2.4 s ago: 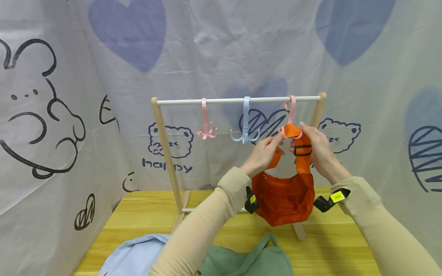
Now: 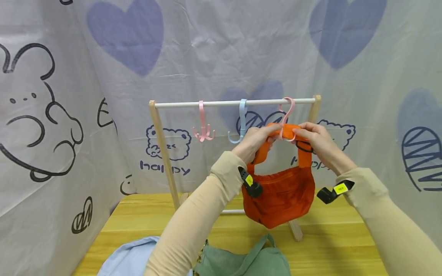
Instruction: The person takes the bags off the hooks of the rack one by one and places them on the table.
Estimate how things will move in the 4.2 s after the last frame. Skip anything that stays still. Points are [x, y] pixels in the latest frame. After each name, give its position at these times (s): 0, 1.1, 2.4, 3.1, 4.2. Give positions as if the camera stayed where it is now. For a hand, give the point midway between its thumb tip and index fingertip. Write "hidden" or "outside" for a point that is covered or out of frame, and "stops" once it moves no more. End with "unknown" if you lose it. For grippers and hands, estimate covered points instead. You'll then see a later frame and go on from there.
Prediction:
orange waist bag: [279, 191] [281, 187] [279, 183] [288, 192] [278, 208]
left hand: [276, 134] [274, 133] [277, 130] [284, 136] [294, 160]
right hand: [288, 132] [288, 131] [289, 127] [294, 138] [295, 185]

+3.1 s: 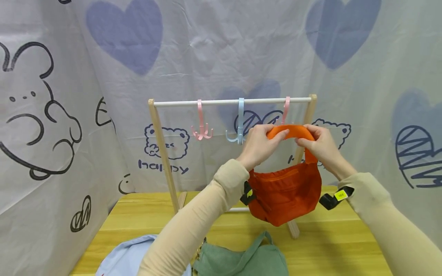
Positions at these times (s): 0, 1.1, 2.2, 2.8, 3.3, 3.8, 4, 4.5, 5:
orange waist bag: [285, 189] [275, 205] [286, 213] [284, 213] [290, 216] [301, 237] [306, 244] [323, 251] [331, 257]
left hand: [281, 135] [290, 157] [286, 195] [253, 190] [252, 207] [259, 216] [264, 221] [281, 231] [280, 232]
right hand: [290, 136] [292, 182] unknown

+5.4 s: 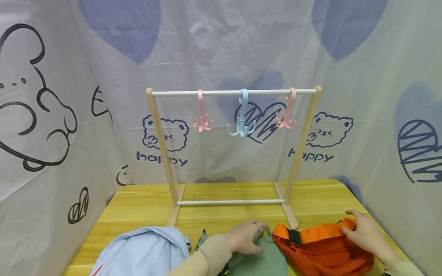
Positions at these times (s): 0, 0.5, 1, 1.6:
left hand: [263, 235] [251, 251] [244, 252] [242, 251]
right hand: [334, 215] [296, 231] [298, 242] [297, 246]

